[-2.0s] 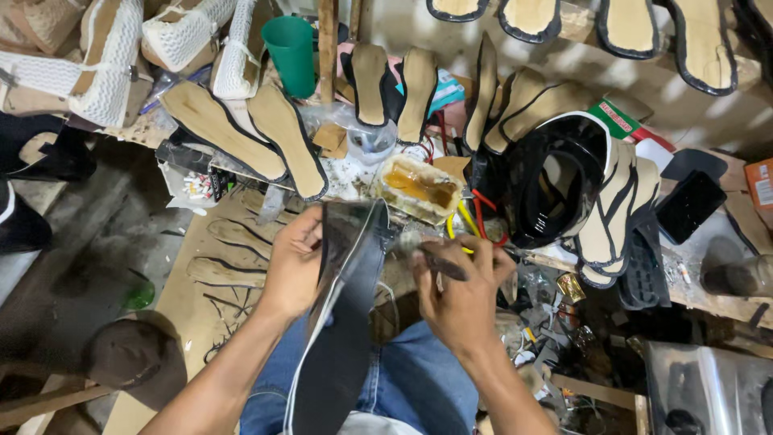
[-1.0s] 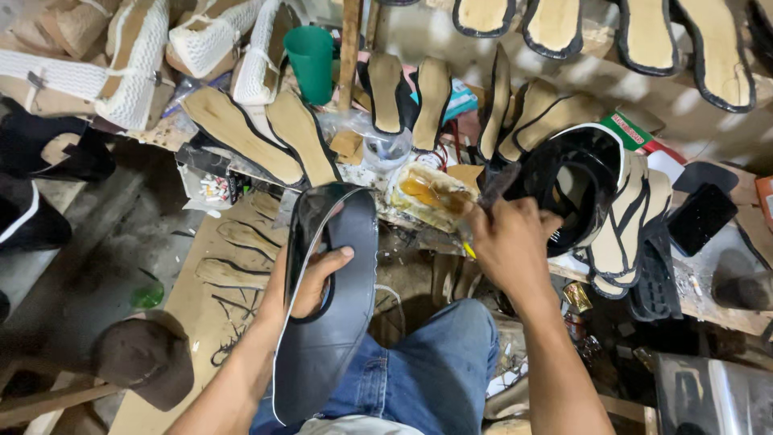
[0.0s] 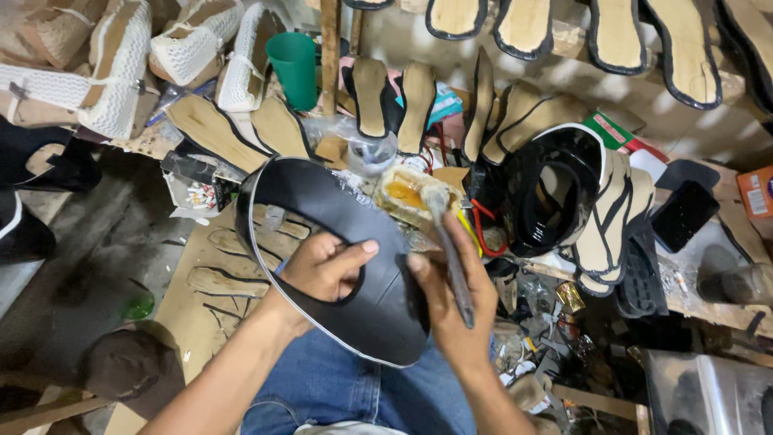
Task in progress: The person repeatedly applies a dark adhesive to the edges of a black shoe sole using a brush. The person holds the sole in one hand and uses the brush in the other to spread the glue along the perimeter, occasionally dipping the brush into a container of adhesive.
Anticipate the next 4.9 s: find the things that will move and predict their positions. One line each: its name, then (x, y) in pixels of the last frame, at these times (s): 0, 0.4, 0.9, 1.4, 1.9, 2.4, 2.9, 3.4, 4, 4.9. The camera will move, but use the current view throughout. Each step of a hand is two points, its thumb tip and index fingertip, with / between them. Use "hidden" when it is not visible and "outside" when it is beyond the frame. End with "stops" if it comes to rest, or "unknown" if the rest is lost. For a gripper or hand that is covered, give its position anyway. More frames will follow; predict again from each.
dark-handled glue brush: (453, 256) (455, 235) (439, 254) (459, 170) (450, 242) (448, 238) (439, 216) (449, 224) (432, 253) (436, 182)
black shoe upper with white edge: (344, 266) (323, 276) (248, 243) (261, 286) (284, 270) (256, 302) (320, 295) (304, 272) (322, 266) (288, 206)
left hand: (379, 242)/(367, 259) (362, 259)/(346, 274) (293, 210)/(302, 223) (323, 273)/(333, 264) (362, 264)/(360, 285) (321, 234)/(338, 246) (334, 249)/(326, 255) (298, 212)/(302, 220) (331, 228)/(340, 233) (331, 234)/(323, 202)
right hand: (419, 262)/(449, 221) (428, 242)/(419, 227) (417, 262)/(409, 252) (428, 189)/(447, 195) (424, 251)/(416, 233) (421, 249)/(421, 241) (417, 216)/(407, 206) (419, 234)/(421, 228) (407, 257)/(402, 240) (421, 193)/(433, 195)

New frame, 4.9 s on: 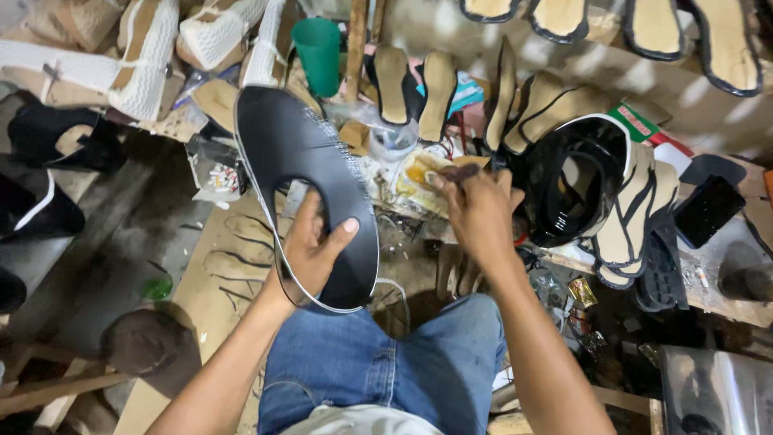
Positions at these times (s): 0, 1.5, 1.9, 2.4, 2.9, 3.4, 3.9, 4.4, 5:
dark-handled glue brush: (457, 175) (508, 225) (551, 235) (524, 284) (561, 313) (580, 287) (610, 241) (502, 248) (463, 174)
black shoe upper with white edge: (309, 196) (386, 141) (493, 89) hidden hidden hidden hidden hidden hidden
black shoe upper with white edge: hidden hidden hidden hidden hidden (557, 178) (545, 175) (333, 332) (273, 310)
left hand: (351, 224)/(343, 192) (366, 177)/(371, 155) (443, 215)/(443, 186) unknown
right hand: (441, 186)/(453, 188) (421, 256)/(530, 193) (508, 263)/(564, 199) (496, 288)/(540, 251) (528, 296)/(582, 285) (545, 274)/(608, 270) (581, 238)/(648, 238) (460, 270)/(521, 220) (451, 191)/(458, 183)

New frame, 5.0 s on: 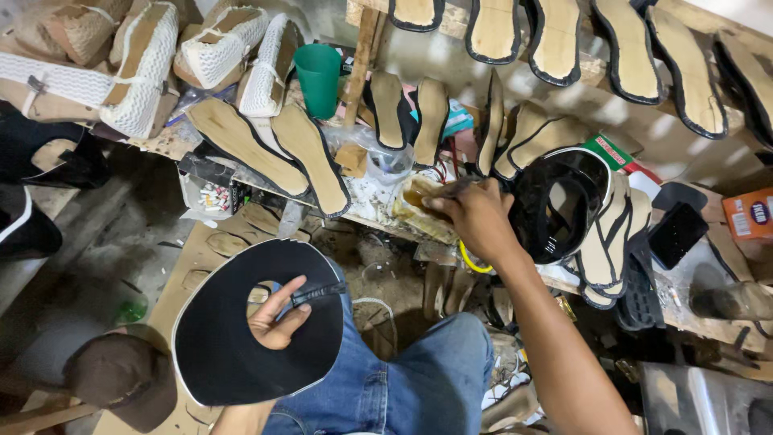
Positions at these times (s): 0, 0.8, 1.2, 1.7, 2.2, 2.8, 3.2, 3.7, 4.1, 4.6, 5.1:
dark-handled glue brush: (449, 190) (480, 302) (476, 257) (470, 286) (434, 271) (455, 180) (478, 245) (493, 268) (483, 259) (462, 270) (460, 248)
black shoe upper with white edge: (256, 324) (394, 293) (353, 309) (373, 301) (372, 293) (305, 320) (359, 290) (346, 283) (353, 284) (358, 284) (343, 303)
left hand: (309, 309)/(304, 283) (370, 273)/(374, 233) (355, 245)/(360, 210) (361, 228)/(365, 206) (364, 214)/(345, 183) (333, 274)/(323, 240) (375, 251)/(369, 244) (368, 234)/(363, 219) (347, 225)/(364, 219) (384, 245)/(386, 246) (371, 276)/(376, 272)
right hand: (437, 206)/(444, 199) (441, 285)/(438, 258) (437, 272)/(434, 257) (437, 264)/(444, 242) (409, 279)/(436, 231) (434, 196)/(452, 202) (454, 246)/(448, 228) (453, 270)/(437, 264) (454, 260)/(442, 242) (416, 273)/(456, 229) (436, 253)/(428, 235)

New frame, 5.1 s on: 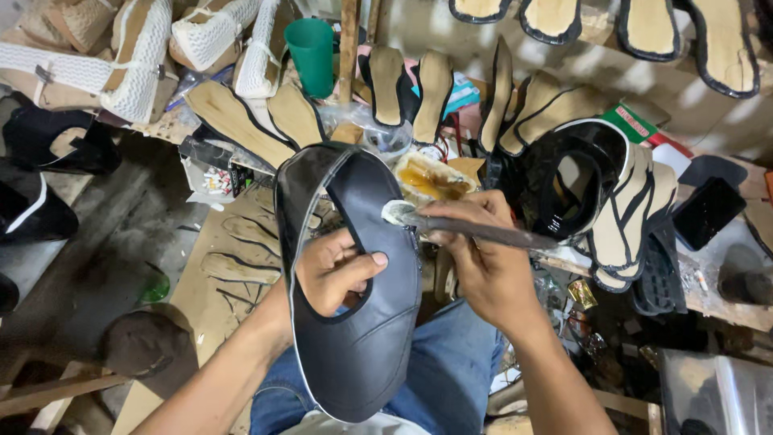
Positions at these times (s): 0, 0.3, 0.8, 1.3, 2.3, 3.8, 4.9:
dark-handled glue brush: (469, 227) (489, 247) (490, 193) (490, 172) (482, 239) (467, 209) (449, 265)
black shoe upper with white edge: (350, 284) (321, 268) (278, 260) (274, 248) (295, 300) (342, 251) (332, 216)
left hand: (378, 257)/(384, 253) (355, 237)/(355, 236) (336, 248)/(342, 244) (347, 250)/(360, 253) (355, 250)/(338, 279) (350, 229)/(335, 248) (359, 200)/(331, 222)
right hand: (444, 232)/(436, 214) (457, 258)/(445, 247) (460, 204)/(464, 196) (462, 201)/(463, 202) (447, 233)/(445, 216) (446, 218)/(451, 204) (416, 278)/(414, 269)

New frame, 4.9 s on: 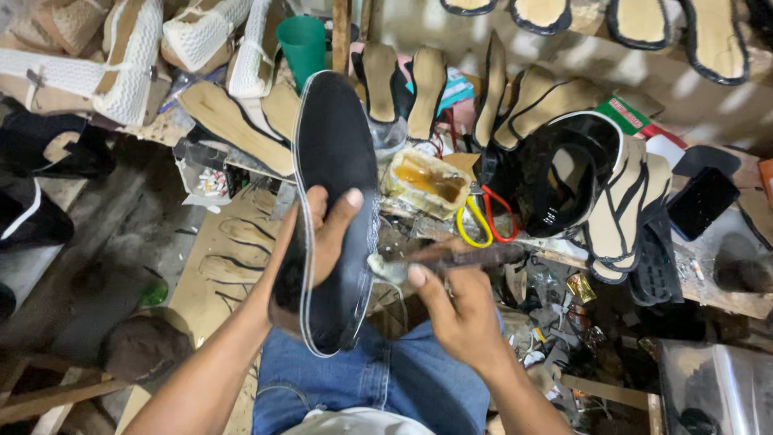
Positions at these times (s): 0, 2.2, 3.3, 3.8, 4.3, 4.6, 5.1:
dark-handled glue brush: (447, 261) outside (618, 193) (507, 298) (564, 225) (591, 216) (613, 230)
right hand: (414, 275)/(412, 266) (610, 79)/outside (570, 201)/(653, 153) (476, 310)/(526, 267) (524, 235)/(618, 214) (562, 213)/(634, 210) (585, 230)/(650, 219)

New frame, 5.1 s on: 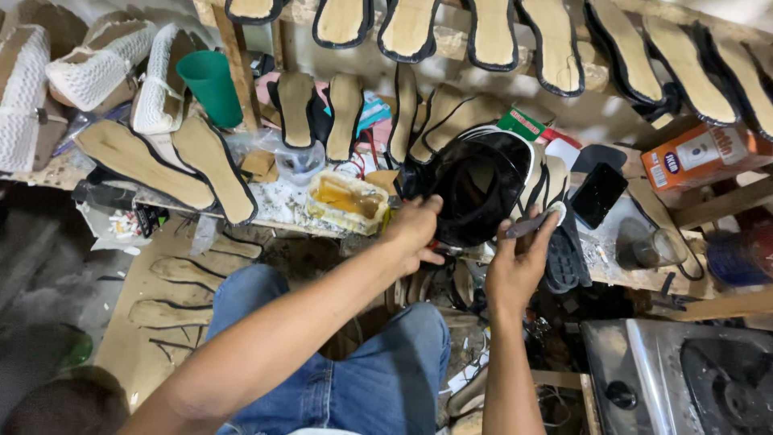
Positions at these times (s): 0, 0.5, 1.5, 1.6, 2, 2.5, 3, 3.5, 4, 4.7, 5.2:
dark-handled glue brush: (531, 224) (449, 230) (402, 255) (386, 271) (390, 276) (403, 288) (390, 180) (435, 213) (442, 233) (403, 249) (412, 215)
black shoe upper with white edge: (477, 187) (304, 355) (309, 240) (304, 253) (327, 298) (315, 302) (230, 345) (307, 310) (280, 317) (322, 306) (290, 311)
left hand: (439, 199)/(434, 199) (306, 336)/(304, 323) (316, 267)/(311, 231) (316, 263)/(313, 228) (304, 262)/(305, 229) (300, 262)/(299, 231) (289, 265)/(280, 227) (319, 255)/(308, 243) (319, 267)/(317, 232) (324, 251)/(330, 230) (295, 232)/(307, 223)
right hand: (508, 227)/(561, 211) (429, 228)/(429, 212) (387, 259)/(383, 243) (372, 272)/(372, 247) (381, 281)/(371, 252) (374, 267)/(370, 243) (379, 203)/(391, 202) (410, 224)/(424, 234) (413, 237)/(410, 244) (384, 251)/(383, 237) (387, 226)/(390, 215)

